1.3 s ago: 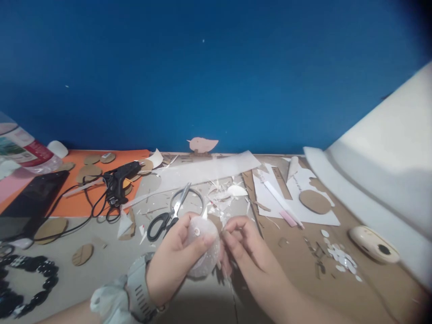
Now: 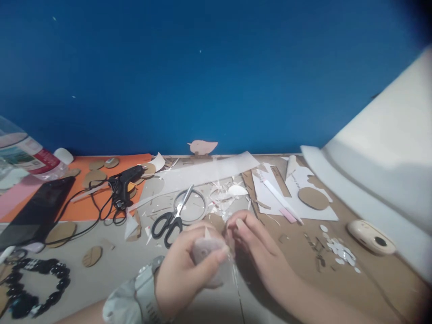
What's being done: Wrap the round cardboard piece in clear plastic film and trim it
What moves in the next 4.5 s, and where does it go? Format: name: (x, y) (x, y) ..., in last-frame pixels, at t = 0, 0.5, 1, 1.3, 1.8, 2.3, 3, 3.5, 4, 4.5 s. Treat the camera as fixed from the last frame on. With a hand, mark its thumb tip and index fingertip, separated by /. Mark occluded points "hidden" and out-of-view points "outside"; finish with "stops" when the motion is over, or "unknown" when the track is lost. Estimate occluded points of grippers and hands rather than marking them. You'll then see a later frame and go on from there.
film-wrapped round cardboard piece: (209, 259) outside (210, 287) (188, 232) (172, 217) (185, 222) (177, 215) stops
black-handled scissors: (175, 218) (175, 217) (206, 204) (215, 208) (212, 201) (248, 191) (235, 217) stops
left hand: (228, 249)/(228, 254) outside (226, 265)/(224, 253) (196, 212)/(195, 215) (179, 197)/(180, 198) (190, 202)/(192, 208) (184, 196)/(184, 199) (185, 199)/(185, 201) stops
right hand: (234, 220)/(230, 234) (171, 254)/(174, 237) (230, 223)/(226, 227) (214, 223)/(222, 219) (231, 206)/(231, 208) (253, 201)/(240, 193) (243, 218)/(242, 204) stops

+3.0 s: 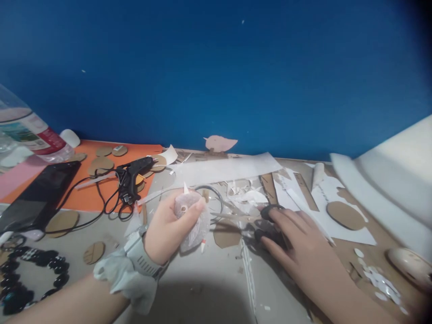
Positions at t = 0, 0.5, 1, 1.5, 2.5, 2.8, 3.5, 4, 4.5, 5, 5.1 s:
left hand: (201, 199)/(199, 201) (202, 202)/(201, 204) (203, 202)/(201, 205) (202, 201)/(200, 207) (209, 206)/(201, 211) (210, 207)/(202, 212) (207, 209)/(202, 213) stops
right hand: (265, 231)/(263, 214) (263, 231)/(262, 214) (264, 232)/(263, 215) (265, 231)/(263, 214) (263, 240)/(262, 223) (263, 237)/(263, 220) stops

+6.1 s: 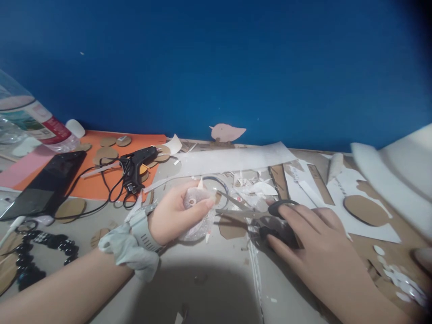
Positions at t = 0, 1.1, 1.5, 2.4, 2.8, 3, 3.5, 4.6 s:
right hand: (272, 228)/(273, 209) (269, 229)/(270, 211) (270, 229)/(272, 211) (269, 231)/(270, 213) (268, 231)/(269, 215) (266, 232)/(268, 219) (269, 229)/(270, 215) (269, 227)/(270, 215)

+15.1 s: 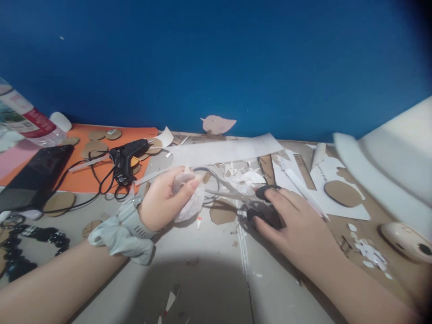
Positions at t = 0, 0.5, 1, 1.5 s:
left hand: (199, 178)/(195, 186) (202, 182)/(201, 188) (203, 183)/(202, 187) (205, 185)/(205, 186)

